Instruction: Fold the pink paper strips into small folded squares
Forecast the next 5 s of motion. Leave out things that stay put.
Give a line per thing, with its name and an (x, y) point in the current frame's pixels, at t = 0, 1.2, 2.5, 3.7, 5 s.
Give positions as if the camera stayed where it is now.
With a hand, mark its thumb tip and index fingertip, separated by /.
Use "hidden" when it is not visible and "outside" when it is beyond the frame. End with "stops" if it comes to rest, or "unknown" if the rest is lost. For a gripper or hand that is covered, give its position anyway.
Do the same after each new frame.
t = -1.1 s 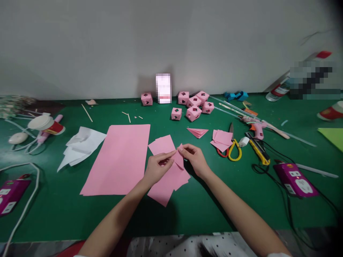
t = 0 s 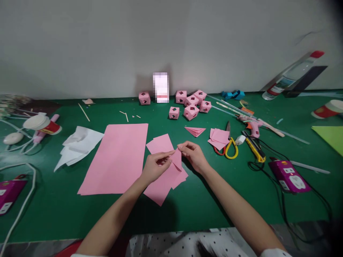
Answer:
left hand: (171, 160)/(174, 151) (170, 157)/(171, 148) (171, 157)/(169, 148) (171, 157)/(170, 156) (173, 159)/(173, 163)
right hand: (180, 147)/(180, 149) (176, 149)/(177, 152) (175, 152)/(178, 154) (175, 151)/(178, 154) (177, 146)/(177, 149)

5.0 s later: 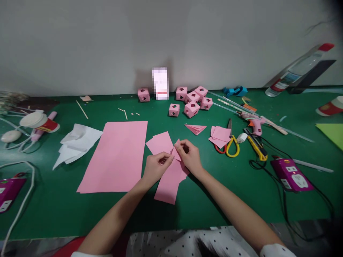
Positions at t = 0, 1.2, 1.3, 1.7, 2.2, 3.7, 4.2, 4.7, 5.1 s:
pink paper strip with a folded end: (170, 176) (171, 178) (171, 177) (171, 177) (172, 178) (176, 180) (177, 181) (176, 179) (172, 175)
left hand: (174, 158)/(174, 161) (176, 160)/(174, 166) (176, 160)/(174, 166) (176, 160)/(174, 166) (175, 160)/(172, 166) (168, 153)/(166, 157) (171, 155)/(170, 156) (170, 154)/(169, 154) (169, 152)/(169, 152)
right hand: (178, 144)/(177, 147) (178, 146)/(180, 152) (178, 146)/(180, 152) (178, 146)/(180, 152) (176, 149)/(178, 153) (172, 157)/(172, 163) (175, 159)/(177, 164) (174, 158)/(177, 162) (174, 156)/(176, 160)

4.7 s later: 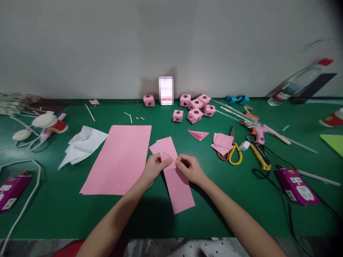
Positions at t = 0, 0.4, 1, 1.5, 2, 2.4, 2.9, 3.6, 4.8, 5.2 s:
pink paper strip with a folded end: (177, 184) (174, 180) (168, 178) (170, 178) (171, 185) (175, 185) (172, 185) (168, 177) (171, 173) (170, 169)
left hand: (172, 159)/(172, 159) (172, 157)/(171, 157) (169, 156)/(168, 156) (166, 153)/(165, 153) (173, 159)/(171, 160) (167, 153)/(164, 158) (167, 153)/(163, 157) (163, 150)/(164, 151) (165, 154)/(169, 150) (171, 159)/(169, 155)
right hand: (177, 163)/(179, 168) (176, 161)/(178, 165) (175, 162)/(177, 166) (178, 163)/(180, 167) (174, 163)/(174, 166) (175, 163)/(175, 166) (175, 164)/(175, 167) (174, 160)/(175, 164) (177, 160)/(176, 155) (177, 159)/(177, 152)

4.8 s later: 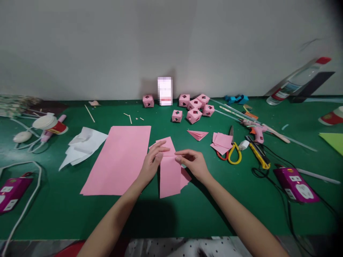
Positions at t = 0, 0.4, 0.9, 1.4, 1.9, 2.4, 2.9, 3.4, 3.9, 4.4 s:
pink paper strip with a folded end: (170, 173) (170, 169) (165, 166) (173, 166) (174, 166) (173, 175) (171, 168) stops
left hand: (164, 154)/(168, 150) (170, 159)/(168, 155) (167, 155)/(165, 150) (173, 162)/(169, 150) (172, 161)/(170, 154) (171, 159)/(170, 151) (164, 155)/(163, 154) stops
right hand: (176, 159)/(175, 155) (177, 158)/(176, 152) (177, 156)/(177, 153) (182, 151)/(179, 147) (183, 150)/(180, 147) (177, 158)/(173, 155) (180, 154)/(179, 154) (181, 153)/(179, 152) stops

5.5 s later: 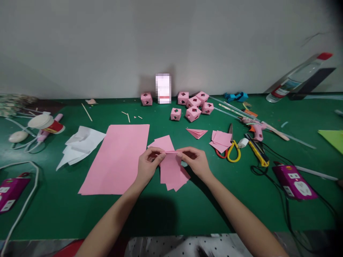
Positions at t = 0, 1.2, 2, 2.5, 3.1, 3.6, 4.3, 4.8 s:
pink paper strip with a folded end: (170, 168) (171, 169) (176, 172) (176, 172) (177, 174) (180, 175) (175, 178) (173, 180)
left hand: (165, 154)/(163, 152) (163, 152)/(166, 154) (167, 157)/(169, 157) (168, 158)/(169, 157) (169, 160)/(169, 159) (169, 160)/(171, 160) (170, 160)/(170, 162) (171, 161)/(170, 163)
right hand: (178, 154)/(177, 153) (178, 155)/(177, 153) (177, 158)/(175, 156) (177, 158)/(176, 156) (176, 159)/(175, 158) (176, 159)/(176, 159) (173, 162)/(174, 161) (174, 161)/(174, 162)

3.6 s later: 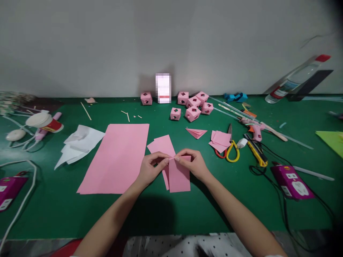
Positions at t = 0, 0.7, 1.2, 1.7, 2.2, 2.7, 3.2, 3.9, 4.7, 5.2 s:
pink paper strip with a folded end: (179, 175) (175, 178) (172, 180) (171, 176) (174, 169) (175, 170) (176, 168) (174, 171) (173, 180) (172, 174)
left hand: (168, 160)/(171, 160) (170, 160)/(170, 162) (170, 161)/(170, 163) (170, 159)/(171, 162) (171, 160)/(172, 161) (171, 159)/(172, 161) (172, 159)/(174, 164) (173, 160)/(162, 168) (172, 160)/(170, 162) (168, 156)/(167, 160)
right hand: (176, 158)/(175, 159) (173, 162)/(173, 161) (173, 160)/(174, 162) (176, 158)/(175, 158) (181, 151)/(180, 152) (181, 149)/(181, 150) (182, 148)/(182, 149) (183, 147)/(176, 151) (175, 159)/(173, 160) (180, 155)/(180, 155)

